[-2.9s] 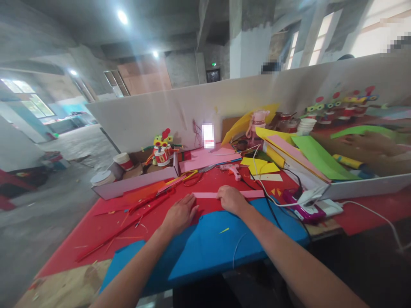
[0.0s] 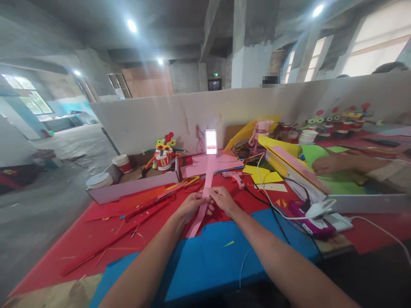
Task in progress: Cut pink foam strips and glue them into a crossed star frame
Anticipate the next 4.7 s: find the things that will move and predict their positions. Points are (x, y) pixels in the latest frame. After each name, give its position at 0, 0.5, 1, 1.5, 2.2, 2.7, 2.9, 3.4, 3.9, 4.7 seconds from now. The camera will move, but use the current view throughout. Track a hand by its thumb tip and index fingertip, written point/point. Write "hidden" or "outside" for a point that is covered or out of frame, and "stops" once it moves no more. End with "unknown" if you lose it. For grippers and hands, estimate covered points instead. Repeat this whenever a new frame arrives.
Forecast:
pink foam strip: (207, 190) (212, 187) (216, 182) (222, 178) (228, 173) (228, 172) (227, 171) (221, 172) (219, 170) (228, 174)
left hand: (212, 198)/(213, 204) (212, 201)/(213, 208) (212, 202)/(212, 210) (210, 204)/(211, 211) (203, 188)/(201, 198) (200, 185)/(199, 195) (201, 185)/(200, 196) (194, 184)/(192, 194) (193, 183)/(191, 192) (199, 190)/(197, 199)
right hand: (205, 187)/(201, 197) (213, 180)/(206, 186) unknown

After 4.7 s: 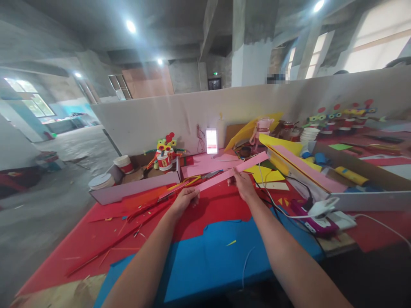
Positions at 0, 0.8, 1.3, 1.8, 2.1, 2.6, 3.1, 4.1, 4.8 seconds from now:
pink foam strip: (230, 173) (225, 179) (228, 198) (231, 198) (233, 199) (239, 199) (239, 199) (245, 198) (245, 198)
utility knife: (166, 198) (166, 198) (166, 198) (166, 198) (166, 198) (166, 198) (165, 197) (204, 195) (207, 190)
left hand: (201, 190)/(199, 198) (196, 193)/(191, 201) (193, 203)/(189, 210) (198, 200)/(192, 206) (201, 200)/(196, 204) (201, 199)/(199, 202) (168, 196)/(171, 196) (208, 193)/(209, 194) (206, 196)/(213, 185)
right hand: (233, 167)/(226, 174) (260, 160)/(250, 162) (203, 200)/(199, 198) (206, 202)/(205, 201) (208, 202)/(207, 202) (206, 205)/(207, 200) (207, 202)/(207, 200) (215, 179)/(202, 196) (215, 191)/(210, 191)

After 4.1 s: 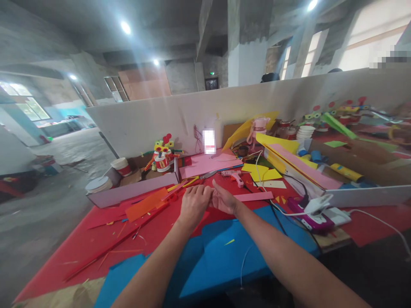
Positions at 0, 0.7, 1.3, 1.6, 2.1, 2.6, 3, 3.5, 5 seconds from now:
utility knife: (200, 196) (203, 191) (182, 196) (183, 197) (187, 199) (189, 199) stops
left hand: (205, 194)/(206, 195) (204, 196)/(210, 185) (183, 198)/(185, 191) (181, 200)/(186, 192) (184, 203)/(193, 197) (186, 202)/(194, 197) (187, 202)/(196, 198) (190, 204)/(198, 199) (191, 206)/(199, 202)
right hand: (213, 179)/(200, 196) (212, 191)/(207, 192) (205, 203)/(205, 197) (206, 202)/(206, 196) (208, 200)/(204, 193) (210, 197)/(206, 196) stops

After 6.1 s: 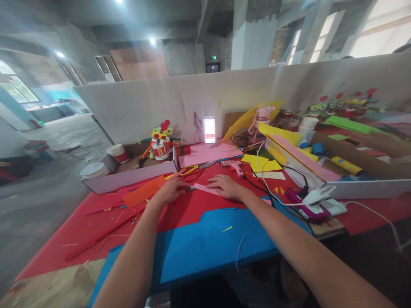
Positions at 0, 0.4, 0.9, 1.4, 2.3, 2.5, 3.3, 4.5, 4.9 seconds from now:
left hand: (184, 192)/(191, 187) (183, 192)/(190, 188) (184, 191)/(192, 187) (184, 192)/(192, 189) (188, 192)/(195, 189) (188, 193)/(196, 189) (192, 194)/(200, 191) (188, 191)/(195, 189) (190, 191)/(198, 188)

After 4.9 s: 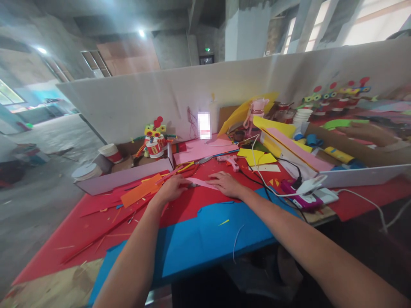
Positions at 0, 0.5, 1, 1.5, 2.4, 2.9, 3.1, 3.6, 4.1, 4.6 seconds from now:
pink foam strip: (219, 187) (220, 188) (220, 188) (221, 188) (221, 187) (222, 187) (223, 187) (224, 187) (226, 188) (227, 189)
utility knife: (186, 186) (188, 186) (190, 187) (193, 187) (194, 186) (195, 186) (196, 187) (199, 187) (202, 187) (203, 189)
left hand: (186, 188)/(194, 184) (188, 188)/(196, 185) (190, 189)/(197, 186) (193, 190)/(200, 188) (192, 188)/(200, 184) (193, 188)/(202, 184) (194, 188)/(202, 185) (197, 189)/(205, 186) (200, 190)/(208, 186) (202, 190)/(211, 186)
right hand: (214, 184)/(205, 182) (214, 184)/(205, 182) (214, 184)/(205, 182) (214, 184)/(205, 182) (208, 179)/(201, 176) (220, 184)/(214, 183) stops

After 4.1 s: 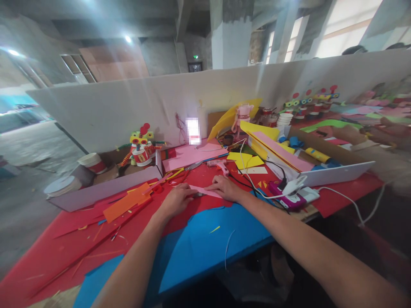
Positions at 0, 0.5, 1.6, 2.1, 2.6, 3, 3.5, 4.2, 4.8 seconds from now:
pink foam strip: (217, 194) (218, 195) (210, 192) (210, 192) (208, 191) (209, 191) (205, 184) stops
utility knife: (193, 195) (193, 197) (201, 197) (203, 197) (205, 197) (206, 198) (203, 194) (203, 196) (206, 198)
left hand: (190, 198)/(199, 193) (193, 199)/(202, 194) (200, 199)/(208, 195) (201, 200)/(208, 196) (201, 201)/(209, 196) (204, 201)/(212, 196) (199, 197)/(207, 193) (199, 198)/(209, 194) (203, 200)/(212, 196)
right hand: (212, 190)/(205, 189) (212, 190)/(204, 189) (219, 191)/(211, 190) (219, 190)/(211, 190) (218, 190)/(211, 190) (217, 190)/(210, 189) (218, 185)/(210, 183) (224, 191)/(216, 191) (223, 191)/(216, 190)

